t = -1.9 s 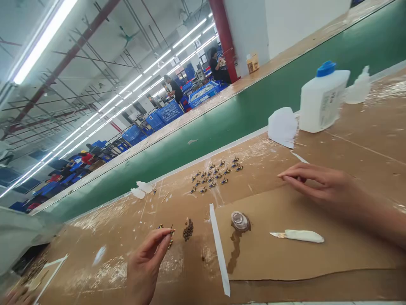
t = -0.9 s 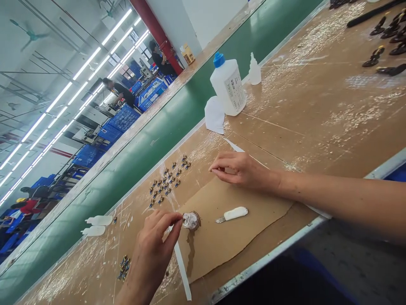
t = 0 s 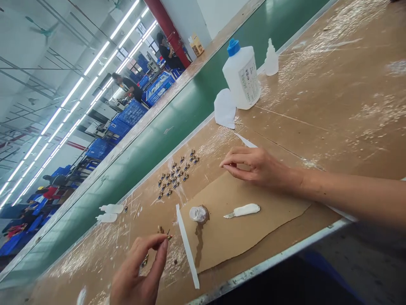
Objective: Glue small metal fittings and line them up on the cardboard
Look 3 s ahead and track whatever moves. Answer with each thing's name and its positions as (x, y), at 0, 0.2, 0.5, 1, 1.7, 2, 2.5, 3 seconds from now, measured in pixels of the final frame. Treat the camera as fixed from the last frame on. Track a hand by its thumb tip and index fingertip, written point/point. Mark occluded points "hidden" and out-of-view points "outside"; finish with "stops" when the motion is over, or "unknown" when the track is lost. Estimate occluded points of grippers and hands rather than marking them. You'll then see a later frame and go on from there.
gold and blue metal fitting: (169, 235) (166, 266) (170, 266) (172, 266) stops
left hand: (169, 245)/(165, 241) (164, 272)/(159, 268) (168, 271)/(163, 271) (170, 269)/(167, 269) (170, 269)/(167, 269) (170, 269)/(167, 269) (172, 266)/(169, 268) (173, 266)/(171, 268)

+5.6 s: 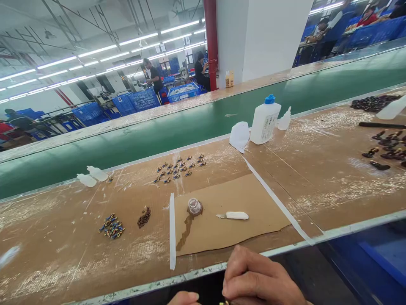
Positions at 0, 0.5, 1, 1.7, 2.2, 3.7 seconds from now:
gold and blue metal fitting: (224, 302) (218, 293) (181, 185) (174, 168) hidden hidden
tiny brown cap piece: hidden hidden hidden hidden (141, 226) (150, 240)
right hand: (230, 301)/(225, 297) (230, 298)/(224, 296) (246, 195)/(238, 194) (250, 186)/(244, 184) (250, 191)/(244, 185) (245, 190)/(242, 187)

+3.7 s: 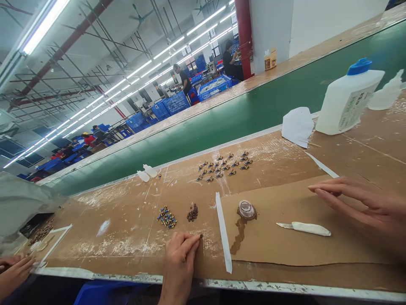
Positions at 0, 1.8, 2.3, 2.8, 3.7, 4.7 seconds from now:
gold and blue metal fitting: hidden (155, 215) (186, 214) (213, 208) (198, 209) (244, 200)
left hand: (197, 242)/(201, 238) (155, 220)/(155, 218) (182, 217)/(179, 212) (215, 213)/(208, 210) (198, 219)/(198, 212) (250, 200)/(236, 199)

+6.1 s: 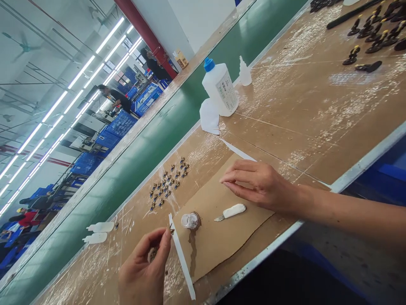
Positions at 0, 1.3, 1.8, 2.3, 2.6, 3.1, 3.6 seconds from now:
gold and blue metal fitting: (171, 229) hidden hidden (165, 275) (165, 274) (166, 275) hidden
right hand: (230, 183)/(224, 187) (201, 179)/(205, 181) stops

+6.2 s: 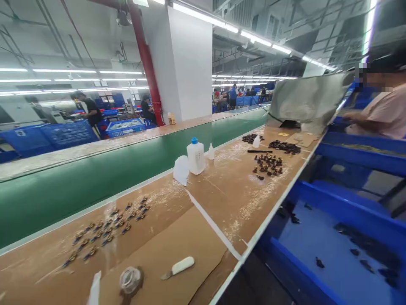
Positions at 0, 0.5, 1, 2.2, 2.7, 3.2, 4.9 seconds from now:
gold and blue metal fitting: hidden (116, 222) (132, 208) hidden hidden hidden hidden

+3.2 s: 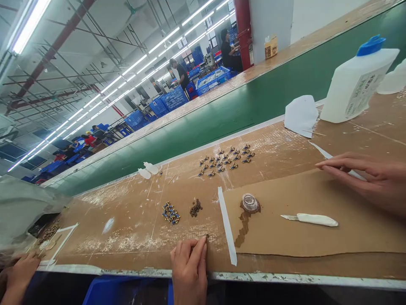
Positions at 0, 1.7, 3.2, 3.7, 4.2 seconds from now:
gold and blue metal fitting: hidden (157, 207) (158, 203) (154, 207) (168, 228)
left hand: (202, 248)/(207, 237) (81, 234)/(89, 231) (79, 239)/(86, 233) (80, 239)/(87, 232) (79, 238)/(93, 224)

